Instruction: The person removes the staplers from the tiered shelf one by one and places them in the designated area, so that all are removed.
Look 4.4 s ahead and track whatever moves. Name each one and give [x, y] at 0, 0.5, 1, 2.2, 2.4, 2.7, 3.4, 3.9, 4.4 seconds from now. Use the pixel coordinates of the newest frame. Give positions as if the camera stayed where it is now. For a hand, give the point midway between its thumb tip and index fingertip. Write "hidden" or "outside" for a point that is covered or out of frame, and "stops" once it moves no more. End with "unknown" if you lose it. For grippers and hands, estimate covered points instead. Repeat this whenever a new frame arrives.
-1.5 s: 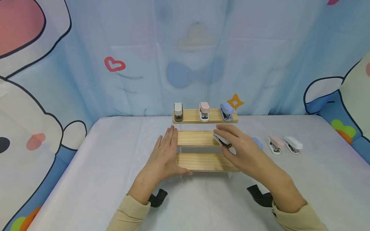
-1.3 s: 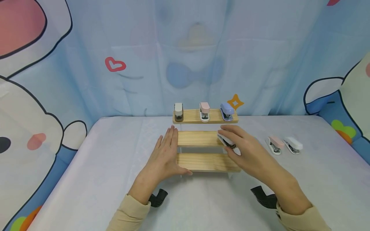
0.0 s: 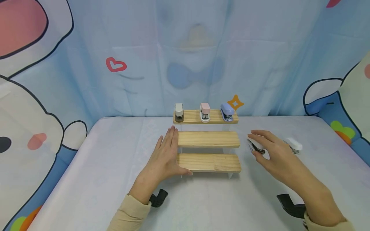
white mini stapler: [258, 147] [264, 151] [265, 157] [264, 167] stops
right hand: [258, 143] [264, 148] [265, 154] [267, 165] [267, 164] [267, 164] [264, 143] [257, 132] [245, 119]

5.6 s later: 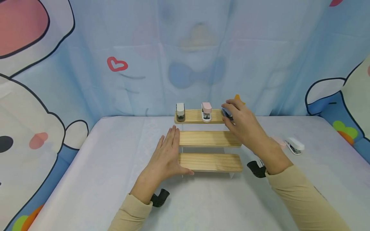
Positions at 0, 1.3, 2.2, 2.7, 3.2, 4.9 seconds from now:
blue mini stapler: [228, 114] [244, 117] [275, 132] [283, 139] [287, 146] [286, 166]
right hand: [231, 113] [247, 116] [275, 131] [283, 138] [286, 144] [289, 163]

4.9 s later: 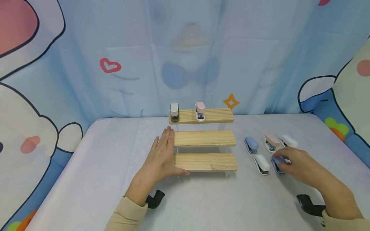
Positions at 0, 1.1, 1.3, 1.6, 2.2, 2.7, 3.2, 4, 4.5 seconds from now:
right hand: [282, 160] [278, 150] [273, 145] [266, 138] [246, 125] [229, 119] [216, 112] [203, 112] [207, 110]

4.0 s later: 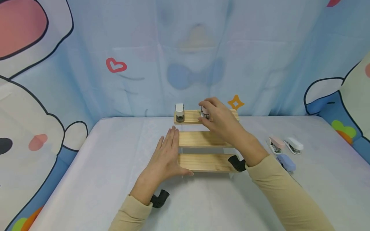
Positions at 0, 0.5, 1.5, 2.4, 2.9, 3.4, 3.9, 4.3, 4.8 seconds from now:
pink mini stapler: [205, 112] [207, 113] [214, 114] [230, 117] [240, 120] [252, 127] [264, 133] [275, 137] [287, 138]
right hand: [209, 112] [212, 111] [219, 111] [234, 114] [244, 117] [254, 122] [265, 129] [275, 133] [287, 133]

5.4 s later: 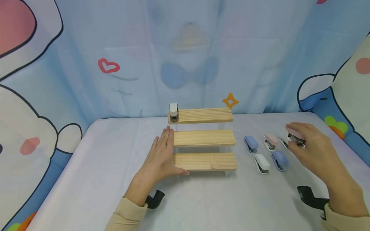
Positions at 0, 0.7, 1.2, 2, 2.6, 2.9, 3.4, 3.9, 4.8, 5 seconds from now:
pink mini stapler: [296, 138] [303, 145] [302, 151] [301, 157] [300, 159] stops
right hand: [294, 134] [300, 142] [302, 150] [302, 156] [302, 153] [302, 152] [302, 148] [291, 137] [256, 123] [249, 121]

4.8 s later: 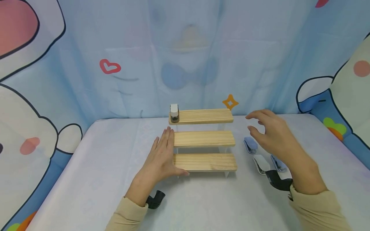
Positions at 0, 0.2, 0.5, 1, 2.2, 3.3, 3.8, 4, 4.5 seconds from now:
white mini stapler with dark grey base: [174, 113] [174, 113] [174, 113] [174, 113] [175, 112] [178, 115] [182, 113] [186, 113] [197, 115]
right hand: [256, 124] [249, 122] [239, 120] [222, 116] [185, 112] [186, 114] [190, 113] [193, 113] [204, 115]

